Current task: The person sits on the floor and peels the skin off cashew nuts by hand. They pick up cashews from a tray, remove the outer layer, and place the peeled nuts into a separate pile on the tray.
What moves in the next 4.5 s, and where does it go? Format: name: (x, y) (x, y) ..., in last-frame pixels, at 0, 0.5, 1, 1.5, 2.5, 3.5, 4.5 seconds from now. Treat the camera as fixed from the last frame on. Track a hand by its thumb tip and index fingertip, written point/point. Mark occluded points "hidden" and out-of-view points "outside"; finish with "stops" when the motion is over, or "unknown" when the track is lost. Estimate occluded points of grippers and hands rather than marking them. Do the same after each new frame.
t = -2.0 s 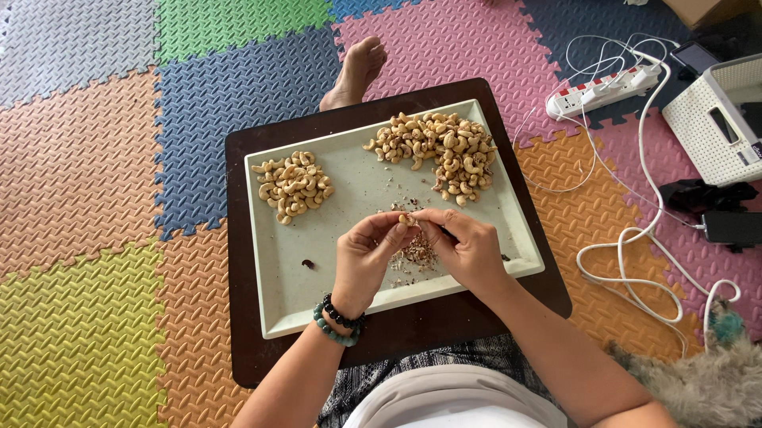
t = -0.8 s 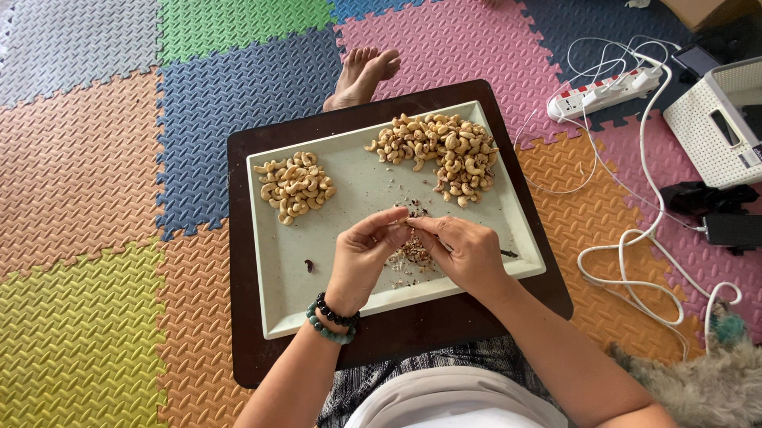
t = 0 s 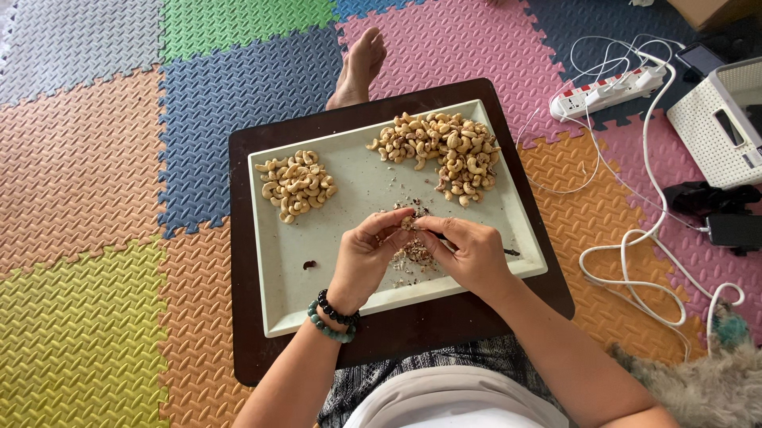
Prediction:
left hand: (411, 234)/(410, 208) (412, 236)/(411, 211) (408, 232)/(413, 217) (407, 229)/(413, 213) (411, 242)/(408, 218) (411, 232)/(413, 217) (399, 221)/(413, 218)

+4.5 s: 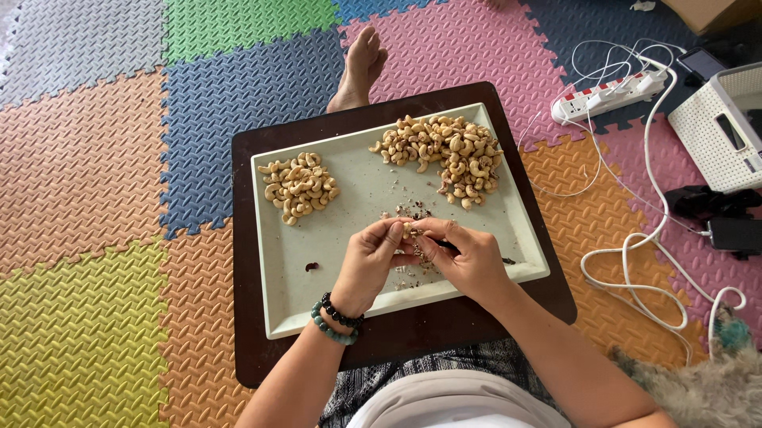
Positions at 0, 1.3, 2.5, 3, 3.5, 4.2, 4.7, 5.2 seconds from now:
small black-handled knife: (457, 246) (472, 240) (477, 239) (475, 230) (463, 240) (464, 241) stops
cashew nut: (408, 228) (380, 223) hidden hidden hidden hidden hidden hidden
cashew nut: hidden hidden hidden (407, 194) (418, 220) (415, 221) stops
left hand: (401, 223)/(415, 221) (378, 216)/(381, 211) (402, 168)/(408, 164) (401, 203)/(406, 184) (419, 235)/(414, 211) stops
right hand: (418, 238)/(415, 224) (434, 232)/(424, 220) (438, 225)/(429, 219) (445, 211)/(437, 199) (423, 226)/(417, 210) (421, 231)/(414, 212) (426, 226)/(414, 216) (424, 227)/(414, 218)

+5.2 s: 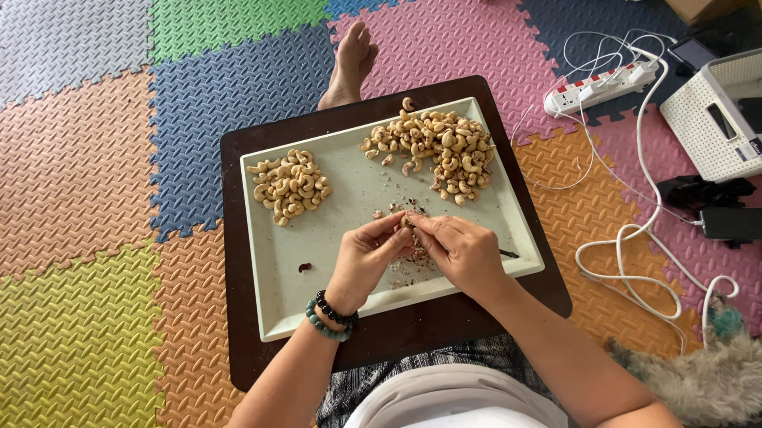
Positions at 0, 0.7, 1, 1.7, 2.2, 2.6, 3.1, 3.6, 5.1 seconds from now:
left hand: (410, 232)/(407, 213) (411, 232)/(408, 214) (410, 233)/(407, 216) (406, 229)/(405, 208) (403, 225)/(404, 211) (406, 232)/(408, 214) (407, 232)/(407, 216) (407, 232)/(407, 218) (333, 155)/(324, 144)

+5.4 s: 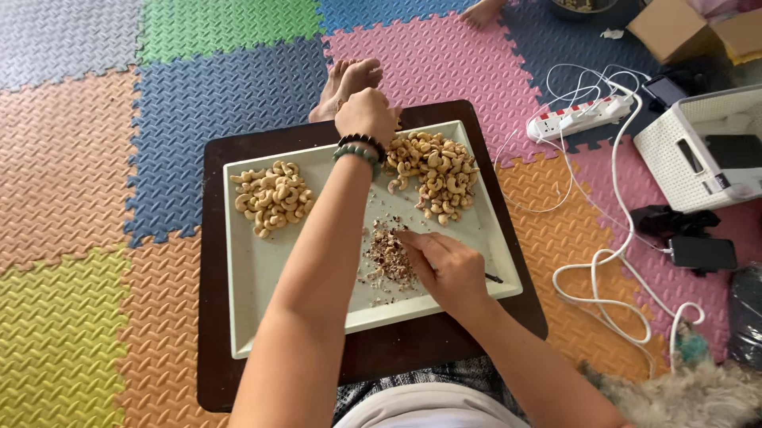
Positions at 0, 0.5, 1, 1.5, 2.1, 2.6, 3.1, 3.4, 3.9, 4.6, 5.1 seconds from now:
small black-handled knife: (448, 256) (468, 247) (435, 247) (441, 242) (435, 246) (430, 251) (441, 241) (437, 251) (442, 246) (440, 241) (459, 231)
cashew nut: (395, 145) (394, 187) (394, 234) (395, 237) (398, 238) (391, 248) (392, 254) (388, 243) (395, 237) stops
left hand: (395, 112)/(389, 108) (405, 150)/(407, 133) (398, 245)/(393, 229) (394, 246)/(393, 235) (393, 241)/(397, 232) (390, 247)/(393, 243) (388, 248)/(389, 252) (387, 241)/(390, 242) (385, 241)/(388, 232) (378, 236)/(387, 231) (425, 273)/(423, 261)
right hand: (408, 244)/(399, 236) (433, 220)/(435, 193) (396, 234)/(403, 230) (400, 235)/(401, 233) (399, 238)/(402, 238) (395, 239)/(396, 246) (411, 229)/(414, 231) (386, 247)/(389, 241) (403, 234)/(403, 236) (401, 243)/(403, 236) (425, 219)/(436, 188)

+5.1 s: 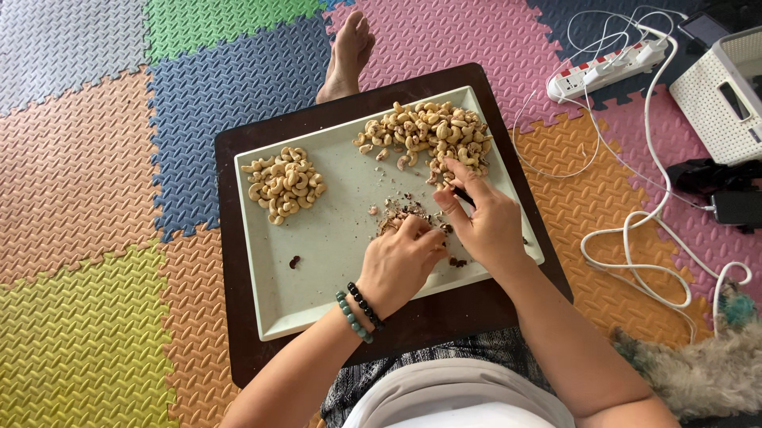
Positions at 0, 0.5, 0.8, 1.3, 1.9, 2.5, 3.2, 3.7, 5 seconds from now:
small black-handled knife: (474, 204) (467, 221) (468, 213) (476, 207) (472, 212) (454, 226) (458, 216) (447, 230) (456, 232)
cashew nut: (410, 216) (412, 220) (365, 189) hidden hidden hidden hidden hidden hidden
cashew nut: hidden hidden hidden hidden (400, 181) (409, 219) (404, 214) (399, 215) (394, 219)
left hand: (442, 250)/(440, 238) (408, 213)/(415, 213) (352, 187)/(362, 189) (342, 152)/(341, 147) (394, 182)/(396, 170) (412, 231)/(408, 216) (399, 219)/(404, 204) (391, 213)/(401, 209) (391, 216)/(398, 226)
right hand: (437, 194)/(446, 161) (423, 221)/(430, 166) (430, 211)/(433, 175) (448, 193)/(455, 165) (425, 211)/(438, 192) (409, 216)/(412, 210) (426, 206)/(416, 190) (406, 215)/(400, 202) (404, 224)/(399, 223)

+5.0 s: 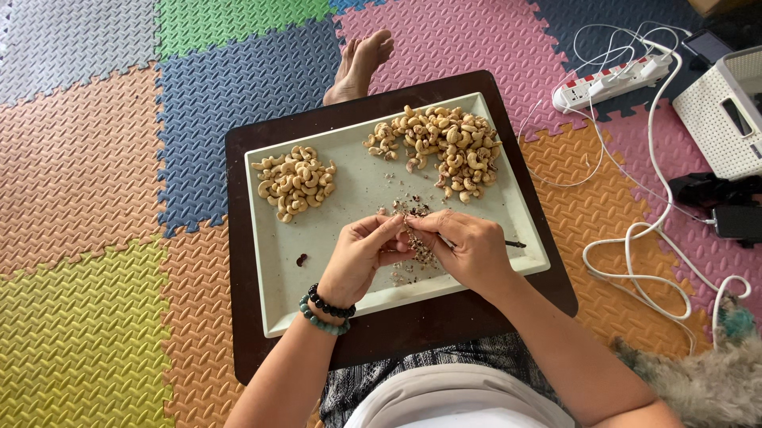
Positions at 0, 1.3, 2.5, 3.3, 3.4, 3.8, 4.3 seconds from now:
left hand: (400, 217)/(407, 228) (406, 223)/(409, 211) (410, 226)/(408, 213) stops

